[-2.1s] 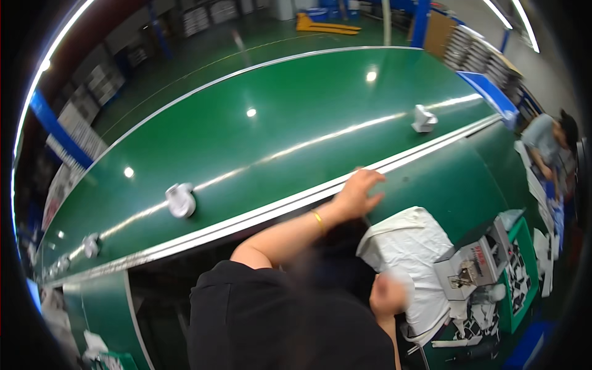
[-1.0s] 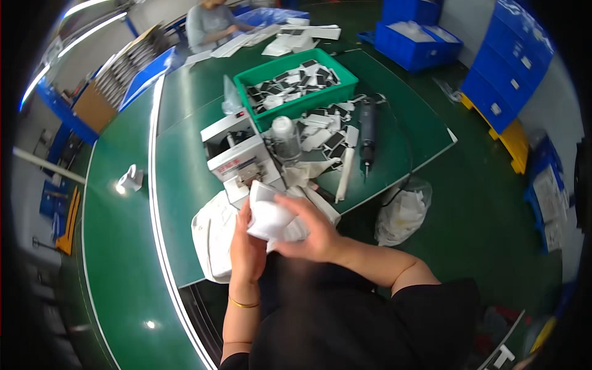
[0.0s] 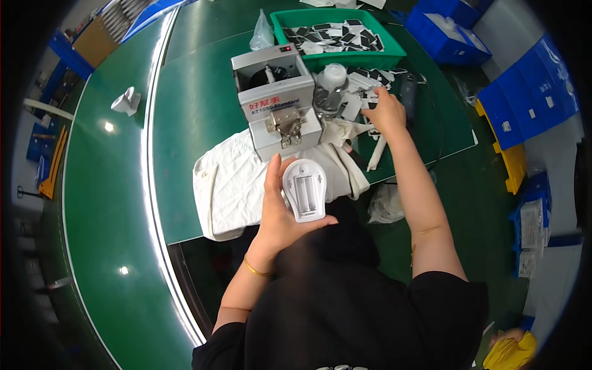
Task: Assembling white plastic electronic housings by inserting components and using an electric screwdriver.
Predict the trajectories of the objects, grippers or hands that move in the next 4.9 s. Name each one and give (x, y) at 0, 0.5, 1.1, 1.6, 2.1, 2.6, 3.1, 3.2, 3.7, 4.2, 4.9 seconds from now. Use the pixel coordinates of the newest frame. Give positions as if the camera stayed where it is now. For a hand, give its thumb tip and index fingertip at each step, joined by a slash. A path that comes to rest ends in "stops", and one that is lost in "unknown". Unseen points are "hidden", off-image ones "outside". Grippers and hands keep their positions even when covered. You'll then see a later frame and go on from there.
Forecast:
white plastic housing: (304, 190) (297, 190) (304, 197) (305, 197) (302, 191) (310, 197) (298, 195) (296, 198) stops
white battery cover: (377, 93) (344, 145) (309, 201) (310, 202) (309, 204) (315, 199) (305, 197) (303, 199) (304, 209) stops
dark gray electric screwdriver: (408, 95) (408, 95) (408, 95) (408, 95) (408, 95) (408, 95) (409, 105) (406, 104) (409, 96) (324, 53) (340, 80)
left hand: (332, 223)/(272, 154) (329, 219)/(269, 155) (333, 222)/(286, 162) (330, 223)/(283, 164) (306, 200)/(272, 152) (330, 228)/(287, 160) (321, 222)/(275, 160) (316, 224)/(278, 166) (314, 227)/(305, 191) (314, 225)/(309, 194) (315, 223)/(310, 193)
right hand: (366, 112)/(377, 92) (355, 139)/(353, 118) (319, 187)/(308, 173) (314, 188)/(308, 154) (312, 195)/(316, 147) (320, 187)/(323, 145) (402, 99)/(420, 95) (396, 95)/(412, 91) (416, 77)/(405, 66) (297, 75)/(318, 13) (299, 83)/(300, 53)

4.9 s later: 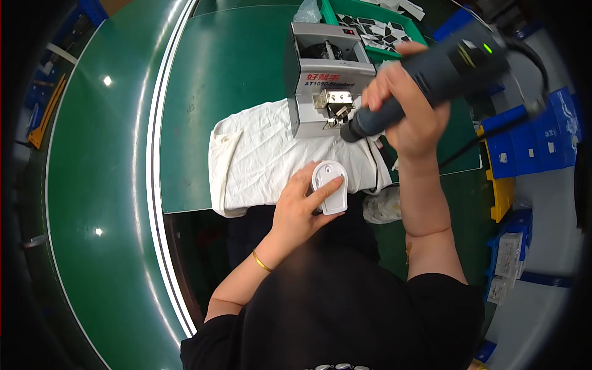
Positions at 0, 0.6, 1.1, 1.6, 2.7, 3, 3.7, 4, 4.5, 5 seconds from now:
white plastic housing: (329, 187) (329, 187) (329, 187) (329, 189) (191, 134) (127, 127) (135, 96) stops
white plastic housing: hidden hidden hidden hidden hidden hidden outside outside outside (146, 325)
dark gray electric screwdriver: (427, 83) (432, 130) (420, 123) (423, 112) (422, 109) (430, 121) stops
left hand: (335, 212)/(341, 180) (332, 212)/(341, 181) (334, 212)/(340, 180) (333, 213)/(339, 182) (184, 154)/(171, 138) (137, 134)/(127, 137) (141, 180)/(120, 182) (131, 234)/(112, 236) outside (137, 289)/(112, 270)
right hand: (392, 71)/(395, 43) (371, 137)/(387, 96) (357, 134)/(372, 100) (365, 127)/(377, 88) (418, 111)/(420, 109) (427, 122)/(429, 113) (295, 226)/(288, 220) (277, 209)/(283, 206) (280, 203)/(286, 202) (282, 247)/(273, 234)

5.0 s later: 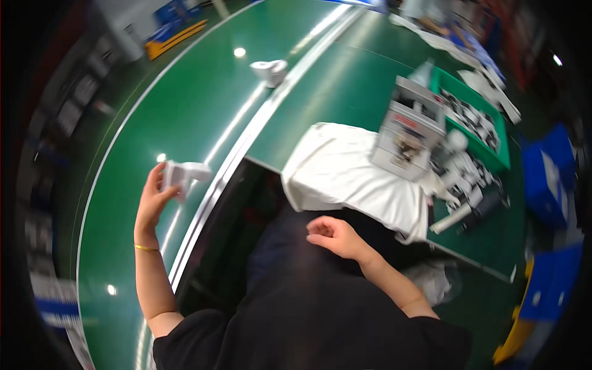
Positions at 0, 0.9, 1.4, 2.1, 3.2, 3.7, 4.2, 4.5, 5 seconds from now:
white plastic housing: (183, 177) (381, 213) (375, 202) (368, 207) (370, 216) (370, 216) (379, 212) (376, 208) (374, 212)
white battery cover: hidden hidden (454, 172) (401, 203) (368, 221) (366, 228) (379, 217) (374, 213) (374, 214)
left hand: (177, 188)/(169, 164) (377, 224)/(380, 168) (373, 232)/(376, 168) (367, 233)/(369, 170) (373, 230)/(372, 168) (367, 219)/(373, 179) (370, 240)/(391, 193) (368, 233)/(383, 192) (368, 232)/(386, 207)
right hand: (310, 240)/(309, 228) (362, 244)/(394, 206) (446, 178)/(460, 176) (403, 201)/(413, 185) (378, 215)/(383, 196) (372, 219)/(383, 196) (386, 208)/(389, 192) (481, 197)/(495, 205) (487, 197)/(487, 201)

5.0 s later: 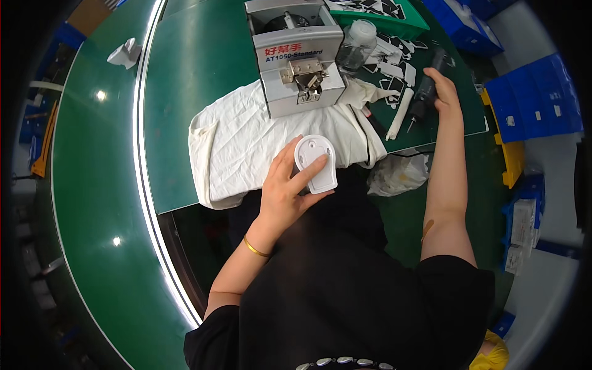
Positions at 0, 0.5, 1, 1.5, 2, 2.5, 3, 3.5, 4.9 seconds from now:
white plastic housing: (315, 164) (320, 164) (319, 164) (320, 162) (320, 164) (319, 164) (319, 163) (305, 160) (116, 141)
dark gray electric screwdriver: (427, 86) (391, 11) (332, 5) (388, 30) (400, 77) (387, 72) (394, 67) (438, 79) (422, 90)
right hand: (422, 69)/(423, 72) (414, 13)/outside (297, 14)/outside (337, 27)/outside (334, 93)/(349, 43) (323, 91)/(335, 50) (315, 101)/(327, 55) (430, 56)/(428, 53) (430, 68)/(421, 66)

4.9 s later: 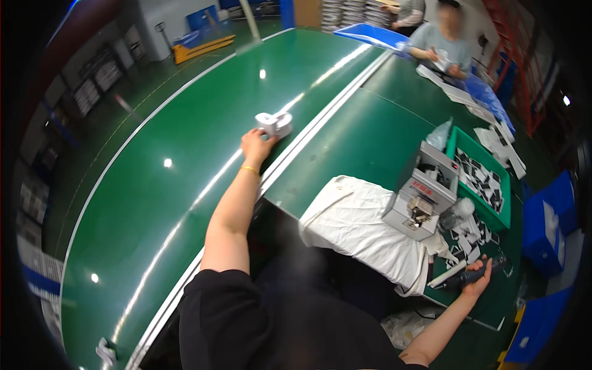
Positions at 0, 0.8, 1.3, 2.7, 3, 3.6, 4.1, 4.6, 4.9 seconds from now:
white plastic housing: (274, 125) (297, 108) stops
dark gray electric screwdriver: (474, 273) (472, 277) (473, 277) (477, 280) (474, 282) (481, 270) (481, 270) (486, 261) (486, 261)
left hand: (277, 139)/(267, 134) (348, 137)/(341, 118) (374, 156)/(371, 145) (371, 158)/(369, 150) (371, 159)/(369, 151) (367, 159)/(365, 150) (371, 151)/(369, 143) (406, 156)/(404, 148) (400, 153)/(400, 153)
right hand: (490, 260)/(486, 255) (490, 264)/(485, 259) (490, 265)/(485, 258) (493, 270)/(485, 258) (493, 272)/(483, 260) (486, 254)/(488, 257) (492, 261)/(491, 265) (440, 225)/(460, 216) (456, 235)/(470, 234)

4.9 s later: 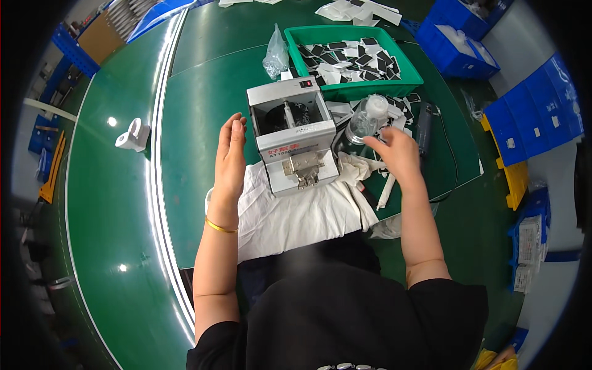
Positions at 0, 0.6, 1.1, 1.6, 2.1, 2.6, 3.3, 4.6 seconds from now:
left hand: (235, 123)/(239, 114) (243, 106)/(278, 107) (217, 110)/(256, 94) (224, 99)/(258, 86) (242, 101)/(274, 99) (232, 120)/(240, 114) (259, 195)/(257, 184) (269, 195)/(264, 186)
right hand: (369, 138)/(385, 122) (326, 114)/(326, 89) (340, 100)/(327, 74) (333, 85)/(315, 69) (334, 88)/(313, 83) (336, 101)/(337, 91) (305, 195)/(302, 192) (270, 228)/(270, 224)

